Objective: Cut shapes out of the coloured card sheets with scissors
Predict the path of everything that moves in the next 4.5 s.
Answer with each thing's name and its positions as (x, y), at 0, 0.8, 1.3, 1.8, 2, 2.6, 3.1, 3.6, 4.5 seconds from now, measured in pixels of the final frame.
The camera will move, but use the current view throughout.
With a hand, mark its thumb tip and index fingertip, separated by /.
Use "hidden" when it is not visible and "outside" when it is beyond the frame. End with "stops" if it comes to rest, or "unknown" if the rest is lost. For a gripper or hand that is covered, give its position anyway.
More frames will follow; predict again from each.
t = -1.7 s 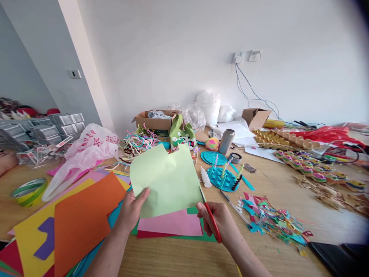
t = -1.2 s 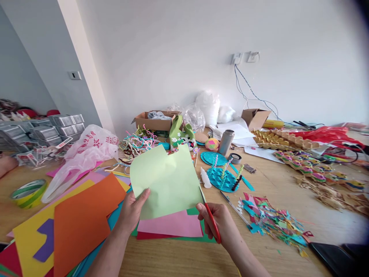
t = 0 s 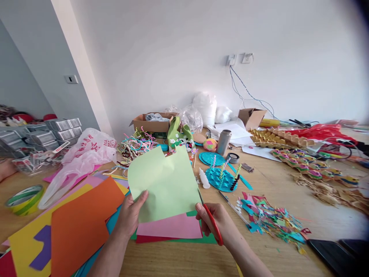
light green card sheet: (163, 185) (165, 185) (166, 187) (166, 187) (166, 187) (166, 186) (167, 187) (168, 187) (171, 190)
left hand: (149, 192)/(150, 191) (152, 193)/(153, 189) (152, 194)/(155, 189) (152, 193)/(154, 190) (152, 194)/(153, 186) (152, 193)/(154, 185) (153, 194)/(154, 186) (153, 194)/(156, 187) (154, 196)/(157, 188)
right hand: (193, 202)/(197, 223) (194, 202)/(197, 223) (195, 202)/(199, 222) (195, 201)/(199, 222) (195, 201)/(199, 222) (195, 201)/(202, 222) (195, 201)/(202, 222) (196, 201)/(206, 224) (194, 203)/(207, 218)

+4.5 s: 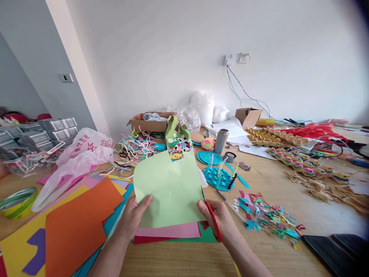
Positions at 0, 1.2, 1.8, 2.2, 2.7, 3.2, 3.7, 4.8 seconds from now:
light green card sheet: (168, 190) (169, 191) (170, 191) (171, 193) (171, 193) (171, 193) (171, 194) (174, 197)

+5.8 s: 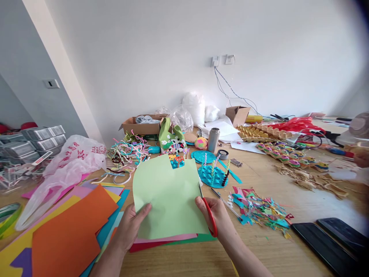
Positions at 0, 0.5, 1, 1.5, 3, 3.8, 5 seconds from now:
light green card sheet: (169, 199) (170, 200) (171, 202) (171, 202) (171, 202) (173, 205) (174, 207)
left hand: (152, 203)/(156, 195) (152, 204)/(157, 197) (154, 205)/(159, 199) (154, 205)/(159, 200) (154, 205)/(158, 198) (155, 206)/(160, 199) (157, 207)/(161, 202)

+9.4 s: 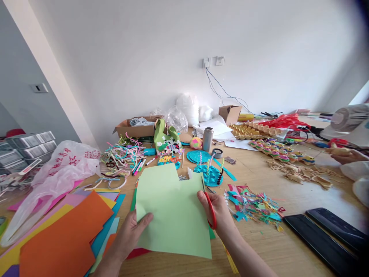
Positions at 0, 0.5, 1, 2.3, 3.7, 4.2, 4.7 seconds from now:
light green card sheet: (172, 212) (173, 213) (172, 213) (173, 214) (161, 200) (156, 194) (155, 193)
red-handled scissors: (209, 202) (209, 201) (209, 201) (210, 200) (225, 196) (228, 217) (233, 217)
left hand: (153, 212)/(157, 207) (154, 214)/(158, 206) (154, 212)/(158, 206) (154, 215)/(161, 208) (143, 208)/(147, 198) (138, 205)/(141, 193) (136, 205)/(139, 194)
right hand: (192, 192)/(209, 207) (192, 192)/(204, 208) (192, 192)/(207, 207) (194, 192)/(210, 205) (208, 182)/(214, 204) (209, 207)/(224, 222) (218, 207)/(215, 215)

